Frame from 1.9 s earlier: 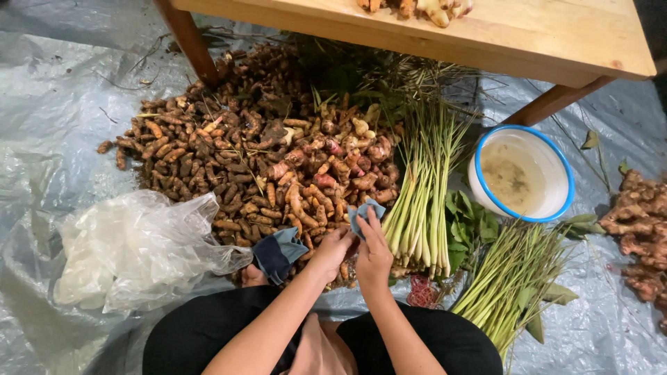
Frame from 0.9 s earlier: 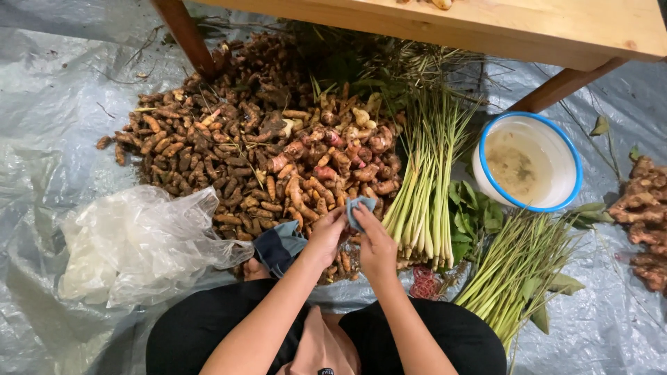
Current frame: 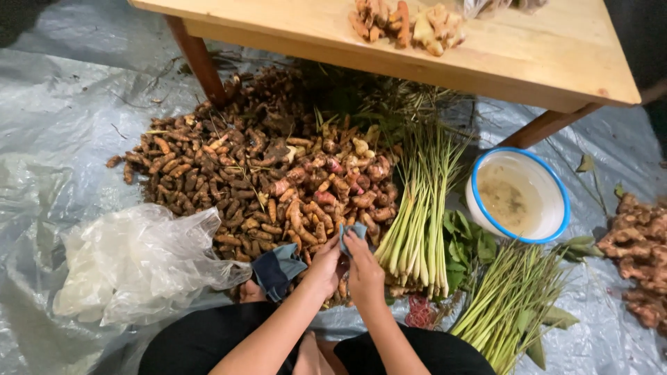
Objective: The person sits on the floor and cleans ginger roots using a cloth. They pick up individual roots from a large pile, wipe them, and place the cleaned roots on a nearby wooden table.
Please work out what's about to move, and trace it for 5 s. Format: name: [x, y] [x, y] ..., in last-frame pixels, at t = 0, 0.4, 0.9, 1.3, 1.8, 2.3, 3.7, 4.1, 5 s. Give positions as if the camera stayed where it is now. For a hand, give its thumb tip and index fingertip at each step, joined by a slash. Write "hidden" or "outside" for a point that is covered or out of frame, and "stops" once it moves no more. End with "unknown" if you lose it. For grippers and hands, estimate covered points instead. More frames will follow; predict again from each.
small blue wiping cloth: [352, 235] [371, 252] [365, 256] [414, 136] [411, 53] [420, 58] hidden [364, 255] [376, 259]
slender orange-brown root: [343, 248] [347, 222] [356, 219] [418, 92] [412, 21] [423, 28] [423, 28] [423, 28] hidden
knobbly orange-brown root: hidden hidden hidden hidden hidden hidden [353, 220] [353, 223] [359, 241]
left hand: [347, 238]/[349, 231] [343, 230]/[341, 220] [350, 223]/[352, 218] [344, 230]/[348, 246] [364, 245]/[360, 241] [360, 237]/[360, 238] [326, 232]/[330, 235] [331, 231]/[333, 224] [349, 231]/[352, 223]
right hand: [353, 255]/[344, 238] [359, 241]/[362, 245] [355, 236]/[357, 238] [413, 112]/[415, 115] [415, 27]/[411, 41] [433, 25]/[428, 36] [349, 228]/[351, 217] [358, 234]/[360, 231] [370, 244]/[370, 234]

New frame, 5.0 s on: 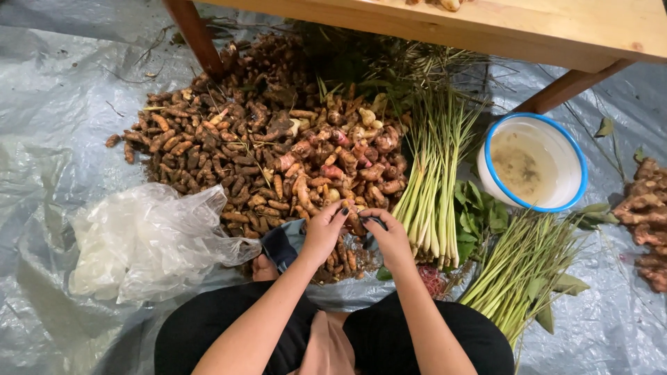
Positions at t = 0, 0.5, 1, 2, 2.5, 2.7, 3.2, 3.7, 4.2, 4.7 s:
small blue wiping cloth: [371, 237] [365, 247] [361, 248] [362, 245] [362, 248] [374, 233] [341, 215] [368, 212] [340, 223] [354, 220]
knobbly orange-brown root: [353, 219] [354, 216] [353, 217] [353, 219] [354, 222] [350, 223] [334, 222] [337, 216] [330, 224] [340, 219]
left hand: [342, 208]/[346, 200] [343, 211]/[347, 201] [343, 212]/[346, 202] [343, 211]/[345, 203] [346, 214]/[344, 205] [340, 211]/[342, 203] [334, 214]/[333, 207] [331, 206]/[329, 201] [328, 211]/[325, 208] [336, 213]/[334, 204]
right hand: [365, 222]/[364, 212] [357, 230]/[357, 220] [355, 232]/[354, 222] [354, 230]/[354, 220] [358, 221]/[360, 219] [377, 223]/[369, 224] [353, 230]/[341, 216] [380, 225]/[370, 210] [354, 244]/[343, 255] [363, 229]/[353, 215]

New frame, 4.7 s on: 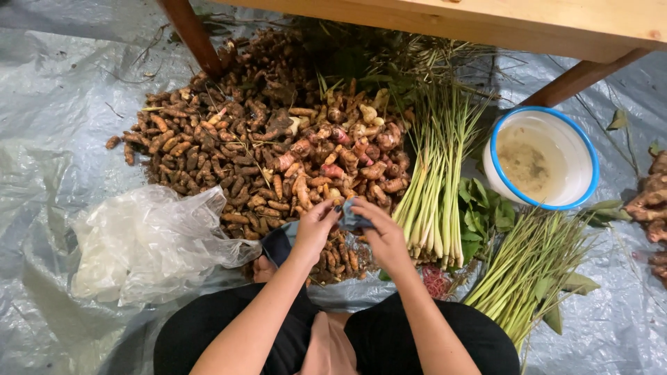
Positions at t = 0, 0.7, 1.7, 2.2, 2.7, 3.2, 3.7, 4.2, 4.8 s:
small blue wiping cloth: [354, 215] [360, 223] [367, 232] [364, 237] [367, 238] [369, 230] [377, 230] stops
knobbly orange-brown root: [341, 214] [345, 220] [360, 211] [369, 213] [370, 215] [369, 214] [364, 214] [369, 217] [366, 211]
left hand: [337, 207]/[335, 199] [339, 210]/[333, 211] [347, 223]/[349, 208] [356, 228]/[354, 217] [355, 229]/[356, 217] [352, 227]/[352, 216] [349, 227]/[348, 214] [349, 228]/[354, 218] [349, 226]/[348, 218]
right hand: [364, 223]/[354, 210] [358, 225]/[357, 219] [365, 220]/[369, 204] [362, 221]/[364, 215] [366, 222]/[368, 213] [374, 225]/[375, 209] [368, 222]/[368, 210] [368, 230]/[368, 225] [380, 222]/[377, 220]

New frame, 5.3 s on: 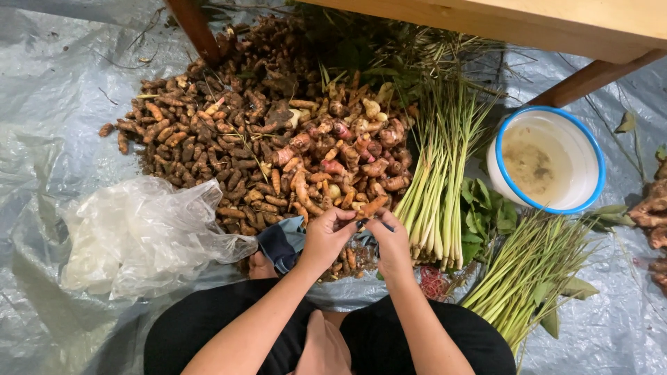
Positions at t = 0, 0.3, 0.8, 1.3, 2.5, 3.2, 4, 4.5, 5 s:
small blue wiping cloth: [368, 234] [366, 237] [364, 238] [380, 230] [371, 218] [377, 227] [387, 218] [399, 219] [388, 227]
knobbly orange-brown root: [371, 207] [371, 208] [370, 207] [362, 207] [357, 212] [358, 208] [365, 216] [372, 219] [364, 215]
right hand: [365, 218]/[365, 208] [369, 221]/[370, 214] [368, 219]/[368, 212] [377, 215]/[370, 207] [370, 216]/[370, 205] [372, 223]/[368, 218] [382, 212]/[384, 212] [401, 207]/[403, 207] [375, 225]/[377, 201]

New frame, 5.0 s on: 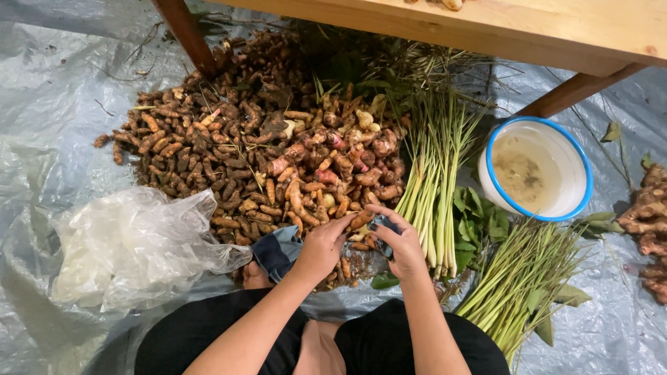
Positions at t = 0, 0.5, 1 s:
small blue wiping cloth: [384, 231] [387, 214] [356, 233]
knobbly orange-brown root: [361, 220] [362, 220] [341, 204]
left hand: [347, 231]/[355, 214] [354, 232]/[356, 217] [338, 220]/[339, 205]
right hand: [371, 229]/[373, 206] [378, 222]/[386, 198] [364, 236]/[354, 216]

